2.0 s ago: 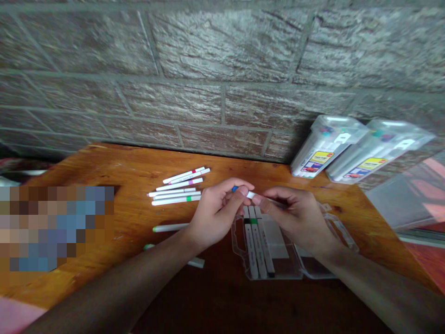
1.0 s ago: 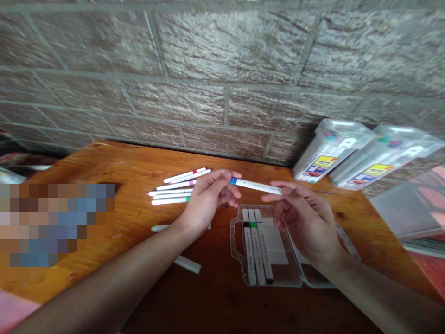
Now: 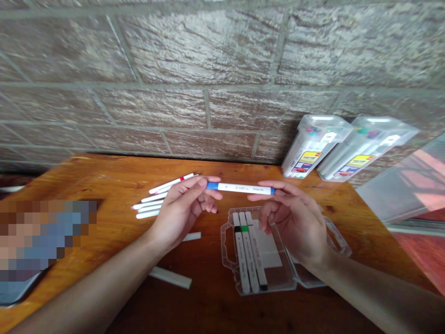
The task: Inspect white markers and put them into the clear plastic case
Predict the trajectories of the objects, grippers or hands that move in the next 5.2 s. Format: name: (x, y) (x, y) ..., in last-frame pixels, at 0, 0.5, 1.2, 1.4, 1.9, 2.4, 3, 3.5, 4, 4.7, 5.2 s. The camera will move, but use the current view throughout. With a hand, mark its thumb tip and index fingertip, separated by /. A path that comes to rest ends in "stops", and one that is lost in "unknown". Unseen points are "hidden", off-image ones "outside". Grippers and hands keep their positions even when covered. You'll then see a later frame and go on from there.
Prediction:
white marker with blue cap: (240, 188) (239, 189) (238, 190) (239, 190) (242, 189) (246, 191) (246, 191) (248, 192) (250, 193) (244, 200) (248, 210)
left hand: (211, 180)/(221, 179) (210, 181)/(220, 180) (211, 180)/(219, 180) (210, 181)/(220, 179) (211, 181)/(221, 179) (213, 183)/(224, 184) (215, 196)/(227, 185) (216, 195)/(227, 186) (223, 195)/(228, 189) (231, 203)/(229, 199) (238, 216)/(238, 213)
right hand: (274, 190)/(261, 185) (272, 189)/(262, 186) (268, 189)/(260, 188) (271, 188)/(259, 188) (265, 194)/(258, 184) (264, 191)/(261, 185) (269, 187)/(266, 183) (269, 187)/(266, 184) (262, 190)/(264, 185) (247, 202)/(250, 199) (239, 212)/(248, 216)

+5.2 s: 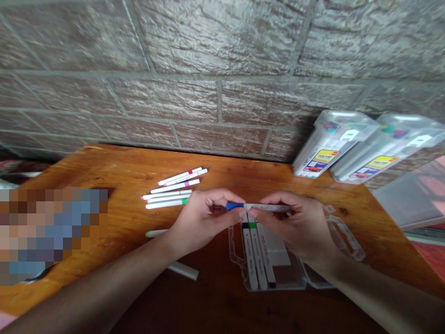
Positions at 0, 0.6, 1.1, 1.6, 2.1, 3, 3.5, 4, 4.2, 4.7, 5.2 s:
white marker with blue cap: (259, 207) (258, 207) (254, 201) (250, 196) (250, 194) (251, 194) (251, 191) (257, 188) (259, 190) stops
left hand: (249, 212)/(248, 209) (248, 209)/(248, 209) (236, 188)/(239, 196) (226, 179)/(232, 189) (223, 177)/(229, 183) (225, 177)/(229, 182) (226, 178)/(230, 185) (228, 188)/(241, 180) (232, 195)/(244, 181) (238, 202)/(249, 182) (231, 190)/(247, 185)
right hand: (250, 208)/(258, 213) (249, 209)/(255, 214) (256, 202)/(253, 198) (268, 196)/(261, 189) (277, 197)/(266, 190) (284, 199)/(270, 188) (277, 192)/(271, 186) (281, 182)/(277, 181) stops

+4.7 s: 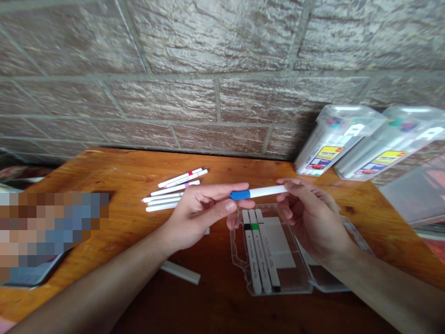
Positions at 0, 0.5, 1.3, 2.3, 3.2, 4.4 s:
white marker with blue cap: (261, 192) (259, 194) (259, 191) (259, 211) (258, 213) (242, 197)
left hand: (239, 204)/(249, 182) (231, 191)/(248, 186) (236, 193)/(242, 186) (246, 212)/(246, 209) (245, 204)/(249, 206) (221, 178)/(225, 183)
right hand: (283, 181)/(279, 180) (284, 183)/(280, 182) (284, 182)/(281, 184) (253, 211)/(257, 212) (250, 213)/(250, 215) (260, 209)/(255, 198)

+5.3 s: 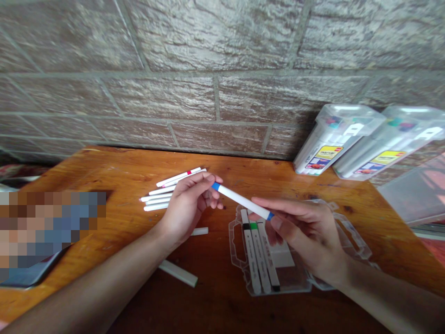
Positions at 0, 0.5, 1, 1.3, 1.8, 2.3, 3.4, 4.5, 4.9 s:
white marker with blue cap: (242, 200) (242, 193) (247, 186) (248, 187) (249, 188) (250, 191) (255, 203) (258, 214) (255, 209)
left hand: (218, 178)/(222, 183) (215, 175)/(223, 178) (217, 180)/(229, 174) (218, 182)/(231, 175) (221, 183)/(230, 180) (224, 185)/(229, 185) (242, 202)/(236, 201) (248, 216)/(251, 212) (244, 205)/(244, 202)
right hand: (266, 219)/(255, 199) (270, 203)/(260, 191) (275, 189)/(265, 184) (276, 187)/(266, 184) (274, 190)/(266, 187) (271, 187)/(265, 189) (254, 204)/(253, 202) (246, 216)/(253, 219) (250, 211)/(248, 211)

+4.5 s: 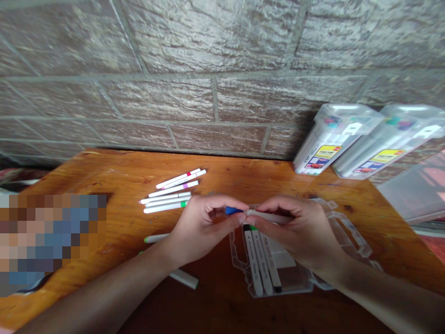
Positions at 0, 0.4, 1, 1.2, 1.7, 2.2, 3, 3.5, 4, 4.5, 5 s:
white marker with blue cap: (258, 215) (254, 210) (246, 199) (244, 197) (241, 195) stops
left hand: (248, 217)/(250, 212) (243, 206)/(244, 203) (231, 190)/(232, 192) (228, 190)/(230, 189) (228, 188)/(228, 186) stops
right hand: (246, 217)/(253, 220) (250, 212)/(248, 212) (256, 208)/(249, 199) (258, 207)/(250, 195) (266, 206)/(252, 190) (273, 204)/(256, 189) (275, 206)/(256, 191) (275, 204)/(257, 191) (272, 206)/(254, 193) (275, 204)/(256, 193) (274, 203)/(255, 193)

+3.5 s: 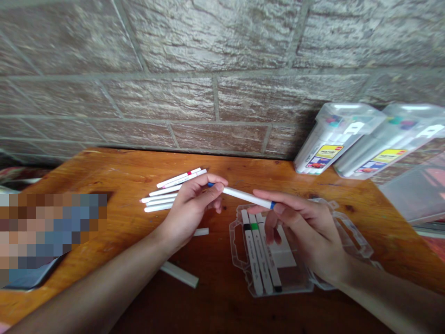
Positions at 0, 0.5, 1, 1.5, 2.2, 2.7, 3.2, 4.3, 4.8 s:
white marker with blue cap: (241, 195) (241, 195) (240, 195) (241, 195) (241, 196) (241, 197) (241, 197) (249, 201) (241, 194)
left hand: (227, 185)/(228, 186) (227, 185)/(227, 186) (226, 184)/(227, 186) (228, 184)/(228, 187) (229, 187)/(228, 187) (228, 186)/(228, 186) (227, 186)/(227, 186) (242, 200)/(237, 194) (230, 186)/(226, 181)
right hand: (276, 203)/(257, 190) (272, 206)/(255, 193) (276, 203)/(256, 192) (275, 202)/(255, 192) (266, 205)/(253, 198) (271, 209)/(255, 199) (272, 208)/(256, 196) (254, 208)/(251, 202) (270, 203)/(255, 191)

